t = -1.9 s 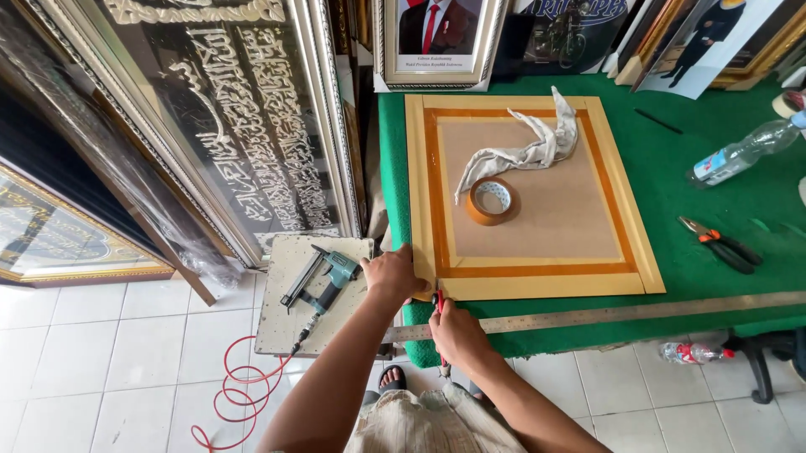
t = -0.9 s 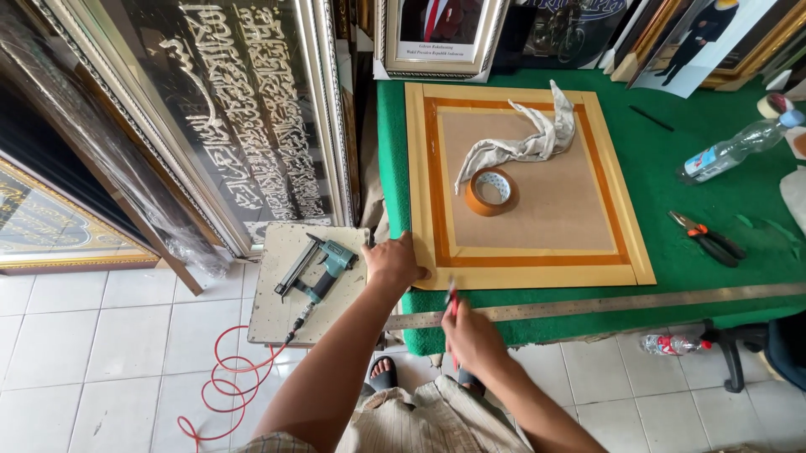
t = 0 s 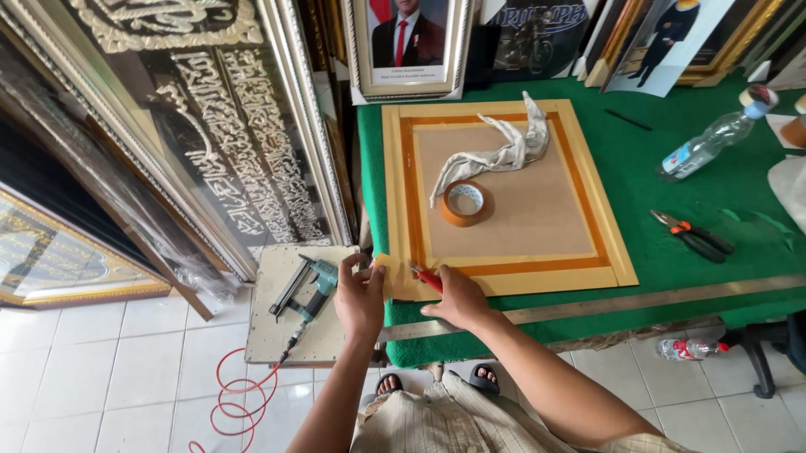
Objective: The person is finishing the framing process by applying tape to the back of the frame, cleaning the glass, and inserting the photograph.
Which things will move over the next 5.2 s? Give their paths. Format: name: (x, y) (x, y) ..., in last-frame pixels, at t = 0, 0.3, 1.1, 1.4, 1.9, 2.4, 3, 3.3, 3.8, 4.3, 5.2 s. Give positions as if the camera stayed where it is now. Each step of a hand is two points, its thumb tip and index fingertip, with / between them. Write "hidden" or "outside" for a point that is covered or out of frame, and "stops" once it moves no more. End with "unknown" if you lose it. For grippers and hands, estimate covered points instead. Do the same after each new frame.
white wiping cloth: (504, 154) (504, 154) (504, 154) (504, 154) (717, 176) (579, 257) (581, 293) (580, 288) (456, 289) (461, 281) (487, 284)
orange-brown tape roll: (463, 203) (463, 203) (705, 208) stops
beige tape roll with pink core: (379, 268) (494, 246) (762, 218) (777, 208) (760, 223) stops
red utility knife: (428, 278) (517, 262) (754, 211) (736, 198) (731, 211) stops
left hand: (382, 272)/(365, 260) (489, 265)/(486, 238) (705, 224)/(709, 222) (646, 169)/(660, 152) (729, 172)/(734, 160) (539, 272)/(542, 245) (489, 276)/(499, 244) (410, 282)/(368, 249) (399, 280)/(374, 256) stops
right hand: (419, 307)/(435, 283) (508, 235)/(508, 249) (760, 221)/(768, 208) (732, 208)/(753, 197) (758, 167)/(720, 150) (562, 265)/(561, 253) (544, 284)/(553, 272) (542, 285)/(542, 276) (412, 297)/(406, 290) (415, 288)/(408, 280) (438, 301)/(436, 300)

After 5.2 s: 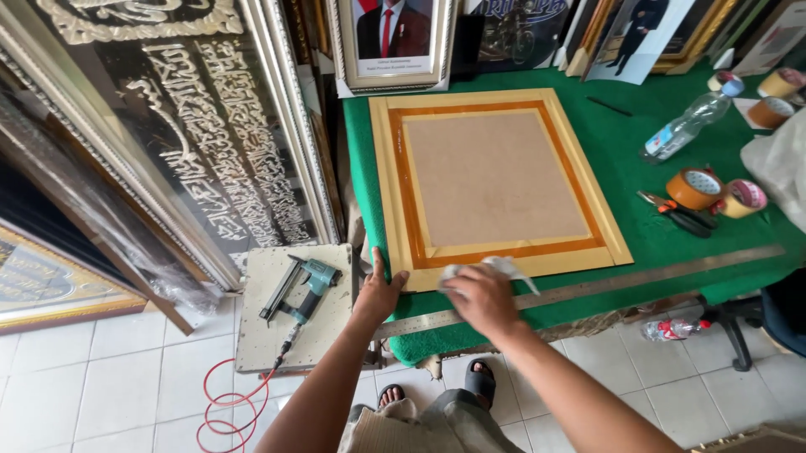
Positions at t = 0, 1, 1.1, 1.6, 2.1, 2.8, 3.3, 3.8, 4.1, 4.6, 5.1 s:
white wiping cloth: (491, 271) (562, 255) (576, 252) (604, 256) (570, 257) (486, 253) (486, 254) (484, 257) (467, 258) (511, 272) (531, 269)
left hand: (406, 274)/(376, 249) (487, 295)/(473, 260) (489, 293)/(476, 254) (497, 295)/(485, 256) (501, 297)/(486, 256) (437, 282)/(411, 245) (439, 290)/(416, 249) (439, 294)/(411, 249) (433, 302)/(404, 247) (438, 312)/(405, 246) (433, 289)/(404, 247)
right hand: (444, 290)/(443, 289) (496, 247)/(500, 243) (507, 240)/(507, 244) (539, 246)/(541, 246) (503, 250)/(504, 252) (428, 256)/(431, 255) (429, 261)/(431, 261) (425, 259)/(430, 259) (415, 276)/(417, 276) (461, 274)/(463, 271) (478, 270)/(480, 267)

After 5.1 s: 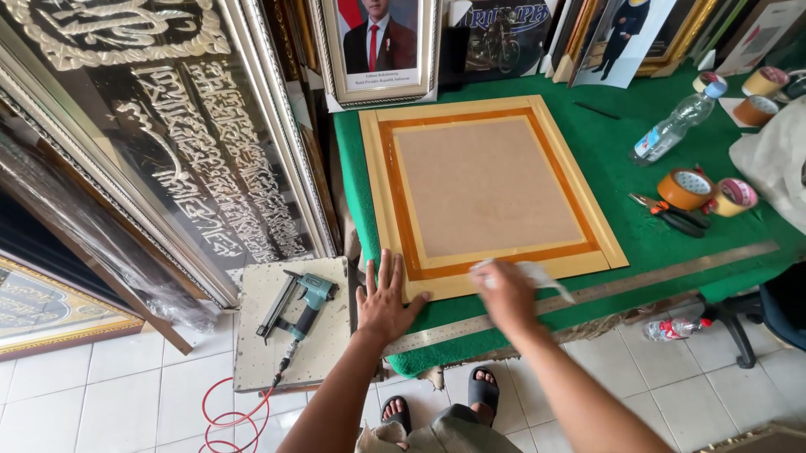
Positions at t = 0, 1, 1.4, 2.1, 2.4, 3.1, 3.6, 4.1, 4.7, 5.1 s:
black picture frame with family photo: (486, 193) (486, 193) (486, 193) (497, 191) (509, 128) (529, 106) (499, 207) (542, 183) (520, 186) (479, 193)
white wiping cloth: (526, 274) (654, 266) (715, 234) stops
left hand: (430, 297)/(400, 256) (421, 284)/(395, 256) (488, 280)/(472, 250) (401, 200)/(386, 224) (383, 142)/(375, 165) (357, 88)/(371, 107) (385, 193)/(396, 209) (408, 159)/(396, 174) (400, 219)/(403, 235) (386, 225)/(372, 228)
right hand: (475, 276)/(477, 273) (598, 247)/(598, 248) (642, 223)/(653, 213) (597, 163)/(593, 185) (649, 111)/(627, 137) (703, 29)/(648, 78) (610, 146)/(593, 179) (695, 131)/(694, 168) (583, 222)/(572, 220) (511, 260)/(497, 273)

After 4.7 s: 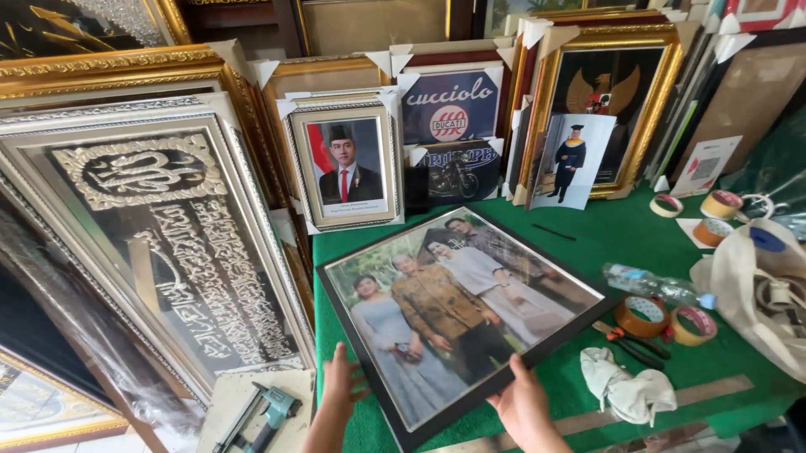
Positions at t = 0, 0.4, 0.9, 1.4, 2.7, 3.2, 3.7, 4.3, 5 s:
black picture frame with family photo: (460, 312) (429, 317) stops
white wiping cloth: (627, 386) (627, 386) (606, 372) (517, 375) outside (282, 400) (295, 284) (294, 208) (344, 202)
left hand: (339, 345)/(348, 358) (323, 351)/(317, 351) (388, 356)/(375, 341) (455, 407)/(450, 379) outside/(318, 444) (325, 416)/(324, 397) (317, 296)/(313, 297) (305, 220)/(297, 225) (319, 264)/(305, 258)
right hand: (513, 356)/(506, 351) (449, 390)/(443, 401) (608, 389)/(620, 372) (508, 393)/(500, 372) (302, 448)/(309, 444) (364, 361)/(353, 368) (404, 319)/(397, 335) (407, 297)/(401, 307) (361, 233)/(350, 225)

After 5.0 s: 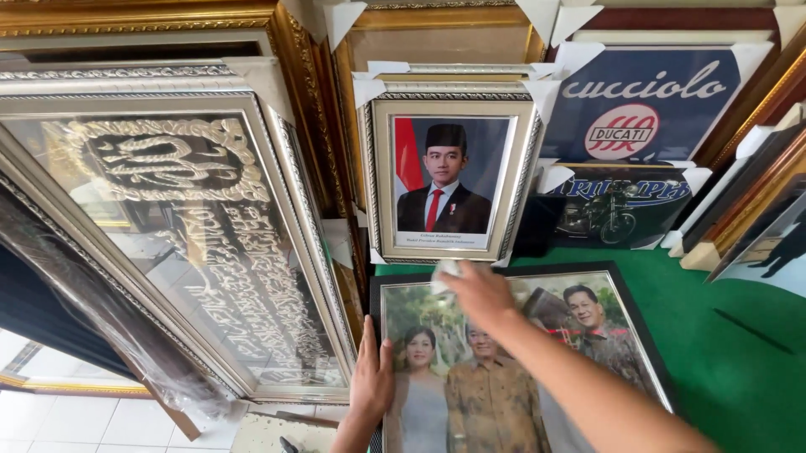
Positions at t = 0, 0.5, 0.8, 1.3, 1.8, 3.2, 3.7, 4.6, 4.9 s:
black picture frame with family photo: (516, 371) (516, 371) (516, 371) (516, 371) (516, 371) (516, 371) (516, 371) (525, 423) (553, 409)
white wiping cloth: (447, 276) (641, 272) (670, 313) outside outside outside outside outside outside
left hand: (387, 339)/(367, 314) (407, 335)/(384, 311) (409, 336)/(386, 312) (395, 412)/(386, 398) outside outside outside (386, 421)/(360, 428) (381, 451)/(390, 433)
right hand: (451, 291)/(437, 275) (655, 283)/(621, 265) (671, 324)/(643, 303) outside outside outside outside (719, 415)/(713, 423) (795, 406)/(762, 410)

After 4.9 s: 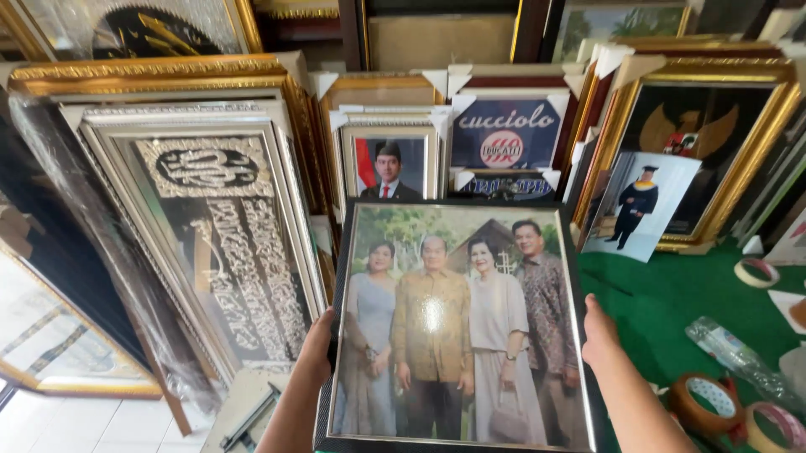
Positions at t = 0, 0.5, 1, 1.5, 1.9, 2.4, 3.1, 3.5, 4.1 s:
black picture frame with family photo: (458, 321) (457, 235) (460, 238) (454, 241) (452, 258) (450, 250) (474, 208) (496, 282) (471, 351)
left hand: (331, 306)/(341, 313) (317, 217)/(318, 221) (315, 236)/(337, 236) (314, 264)/(329, 262) (315, 263)/(332, 268) (308, 258)/(330, 274) (290, 207)/(335, 215) (345, 262)/(352, 275) (354, 324)/(348, 322)
right hand: (589, 292)/(583, 306) (615, 214)/(611, 233) (619, 211)/(615, 223) (597, 241)/(576, 245) (583, 242)/(571, 258) (594, 220)/(568, 240) (643, 208)/(590, 220) (648, 266)/(626, 262) (594, 317)/(588, 333)

